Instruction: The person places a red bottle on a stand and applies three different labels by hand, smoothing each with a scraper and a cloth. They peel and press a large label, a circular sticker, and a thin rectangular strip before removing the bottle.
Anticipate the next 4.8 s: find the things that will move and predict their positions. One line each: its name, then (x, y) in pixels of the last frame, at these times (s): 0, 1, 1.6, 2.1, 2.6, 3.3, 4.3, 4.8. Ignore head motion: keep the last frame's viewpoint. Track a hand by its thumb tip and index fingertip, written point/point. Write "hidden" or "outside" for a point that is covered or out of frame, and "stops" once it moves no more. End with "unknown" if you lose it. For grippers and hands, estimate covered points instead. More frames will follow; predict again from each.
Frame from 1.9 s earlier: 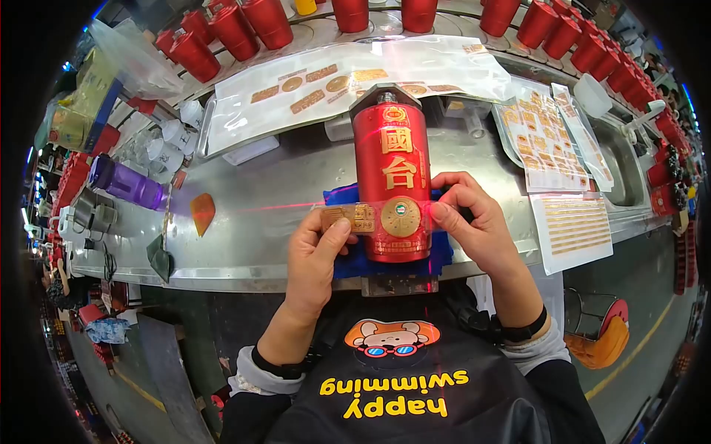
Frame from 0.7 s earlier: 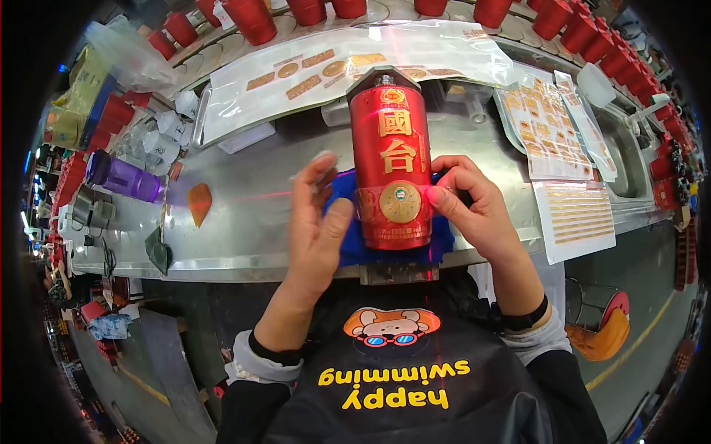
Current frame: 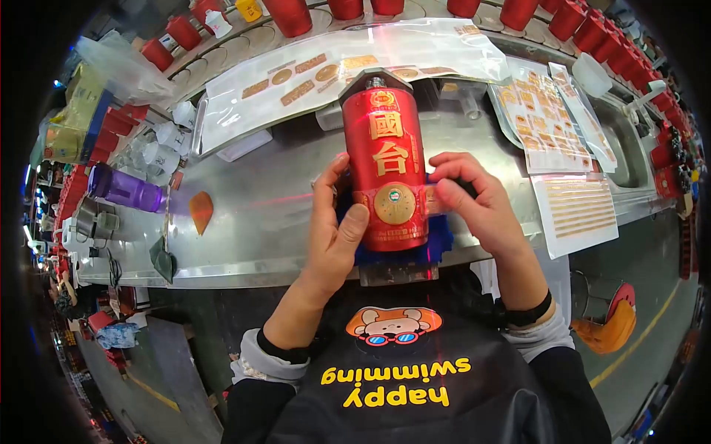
left hand: (368, 206)/(347, 157) (387, 195)/(350, 149) (375, 213)/(345, 149) (376, 220)/(345, 147) (387, 239)/(346, 148) (386, 219)/(346, 145) (387, 249)/(348, 160) (391, 196)/(346, 141)
right hand: (440, 188)/(435, 179) (422, 236)/(416, 192) (424, 241)/(411, 203) (423, 242)/(410, 204) (426, 249)/(416, 211) (427, 255)/(412, 226) (428, 243)/(417, 193) (427, 243)/(420, 190)

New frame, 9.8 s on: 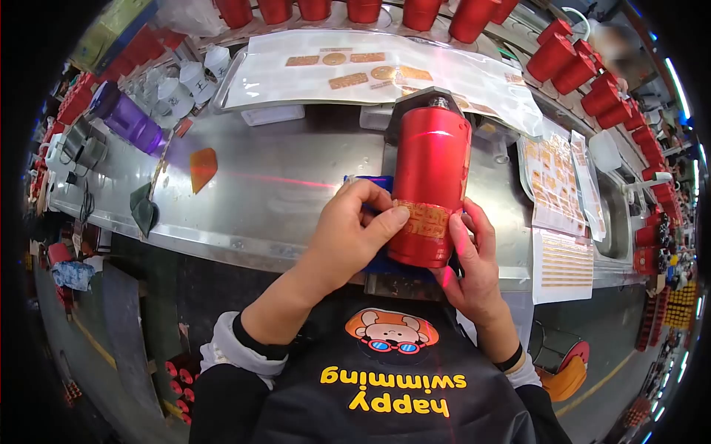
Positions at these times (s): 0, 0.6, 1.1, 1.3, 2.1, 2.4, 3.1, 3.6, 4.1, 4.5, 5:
red bottle with gold characters: (429, 183) (429, 183) (428, 183) (429, 183) (429, 183) (431, 182) (435, 185) (441, 185) stops
gold label with round medallion: (431, 221) (433, 221) (433, 219) (431, 219) (431, 219) (437, 221) (415, 219) (427, 219) (442, 222) stops
dark green scraper: hidden hidden hidden hidden hidden hidden hidden (501, 242) (498, 234) (495, 233) (491, 232)
left hand: (394, 206)/(389, 209) (396, 208)/(389, 216) (395, 208)/(389, 216) (394, 208)/(387, 215) (414, 265)/(400, 198) (408, 260)/(391, 187) (415, 259)/(390, 182) (436, 236)/(405, 153) (453, 222)/(421, 139) (453, 220)/(421, 139) (452, 214)/(419, 142)
right hand: (436, 260)/(448, 214) (432, 270)/(445, 219) (431, 276)/(428, 226) (433, 273)/(429, 227) (431, 267)/(431, 224) (433, 264)/(445, 221) (453, 265)/(478, 214) (475, 242)/(477, 240) (479, 228)/(477, 231) (478, 225)/(476, 232) (471, 226)/(472, 226)

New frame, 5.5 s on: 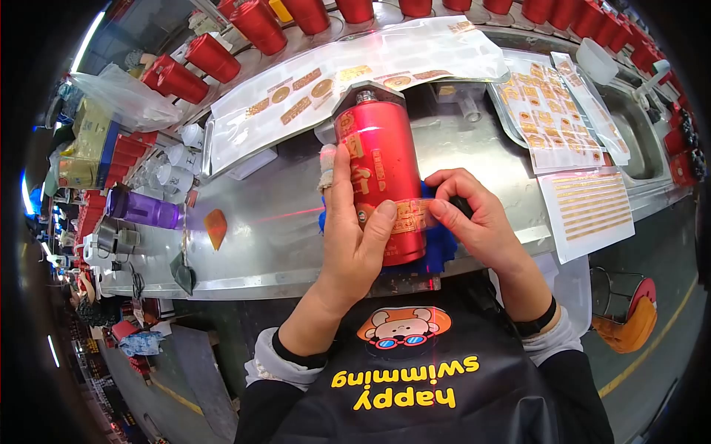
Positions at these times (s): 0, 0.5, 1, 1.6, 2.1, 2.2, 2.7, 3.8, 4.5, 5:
gold label with round medallion: (398, 216) (397, 217) (399, 216) (399, 217) (386, 220) (386, 220) (383, 218) hidden (386, 216) (383, 217)
dark green scraper: (460, 205) (459, 207) (457, 207) (457, 210) (460, 214) (459, 224) (447, 226) (437, 219) (402, 193) (404, 211)
left hand: (385, 201)/(341, 147) (379, 198)/(344, 148) (389, 203)/(344, 148) (407, 213)/(341, 151) (398, 263)/(338, 183) (382, 242)/(331, 175) (389, 213)/(337, 157) (407, 251)/(422, 208) (386, 257)/(342, 207) (376, 263)/(358, 240)
right hand: (432, 208)/(439, 206) (432, 210)/(438, 205) (431, 210)/(437, 204) (433, 210)/(439, 202) (461, 202)/(456, 179) (457, 209)/(449, 190) (438, 214)/(428, 192) (443, 201)/(436, 191) (426, 221)/(418, 205) (417, 242)/(409, 223)

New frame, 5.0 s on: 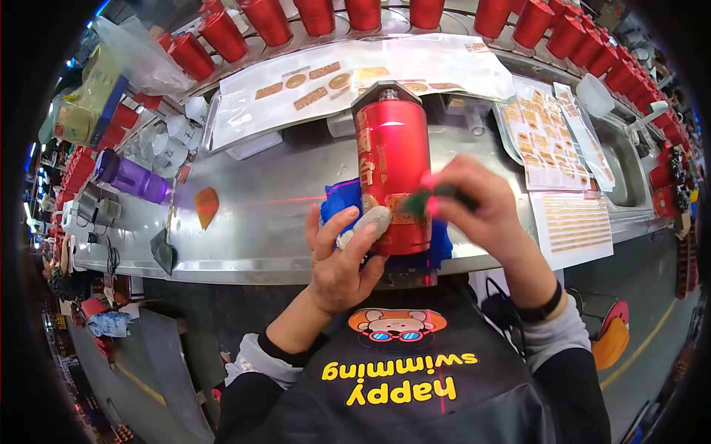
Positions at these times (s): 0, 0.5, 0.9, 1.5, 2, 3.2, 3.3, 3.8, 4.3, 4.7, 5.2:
gold label with round medallion: (397, 208) (403, 208) (402, 207) (399, 208) (384, 209) hidden hidden (405, 207) (402, 207) (413, 208) (399, 208)
dark green scraper: (422, 202) (427, 239) (470, 226) (461, 212) (451, 172) (469, 191) (478, 193) (432, 211) (448, 239) (410, 279) (457, 243)
left hand: (382, 253)/(372, 227) (383, 253)/(369, 228) (383, 257)/(403, 240) (389, 265)/(391, 220) (387, 248)/(343, 185) (414, 257)/(430, 206) (416, 236)/(434, 186) (397, 264)/(354, 184) (394, 250)/(353, 180) (399, 253)/(356, 178) (392, 251)/(354, 183)
right hand: (430, 233)/(427, 213) (435, 258)/(432, 241) (462, 236)/(469, 220) (454, 225)/(457, 208) (439, 178)/(436, 164) (467, 180)/(469, 175) (474, 183)/(475, 180) (433, 249)/(428, 230) (443, 263)/(441, 245) (432, 286)/(427, 272) (452, 245)/(453, 233)

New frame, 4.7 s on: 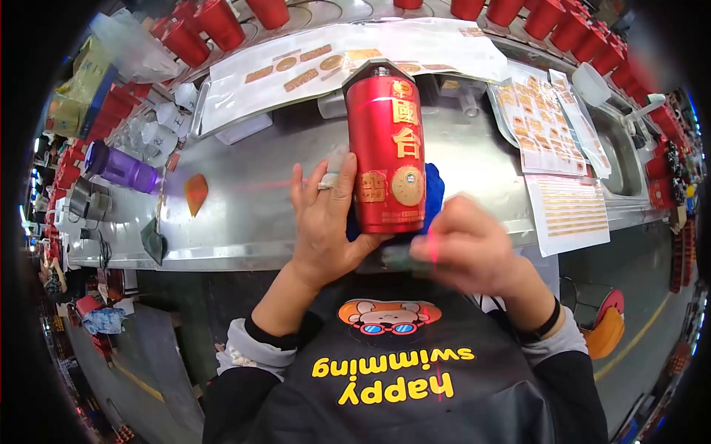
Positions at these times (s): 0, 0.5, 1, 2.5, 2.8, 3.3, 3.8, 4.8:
gold label with round medallion: (407, 185) (391, 186) (388, 184) hidden hidden (411, 184) (407, 182) (393, 186)
dark green scraper: (404, 259) (453, 222) (443, 191) (394, 194) (381, 249) hidden hidden hidden
left hand: (393, 232)/(348, 155) (385, 231)/(345, 161) (398, 240)/(427, 230) (390, 232)/(344, 160) (391, 230)/(345, 158) (389, 234)/(352, 166) (386, 231)/(355, 168) (385, 238)/(367, 193)
right hand: (427, 267)/(422, 251) (448, 223)/(449, 212) (445, 188)/(439, 189) (414, 231)/(394, 213) (410, 237)/(388, 216) (575, 215)/(567, 197) (575, 244)/(574, 233) (445, 243)/(450, 236)

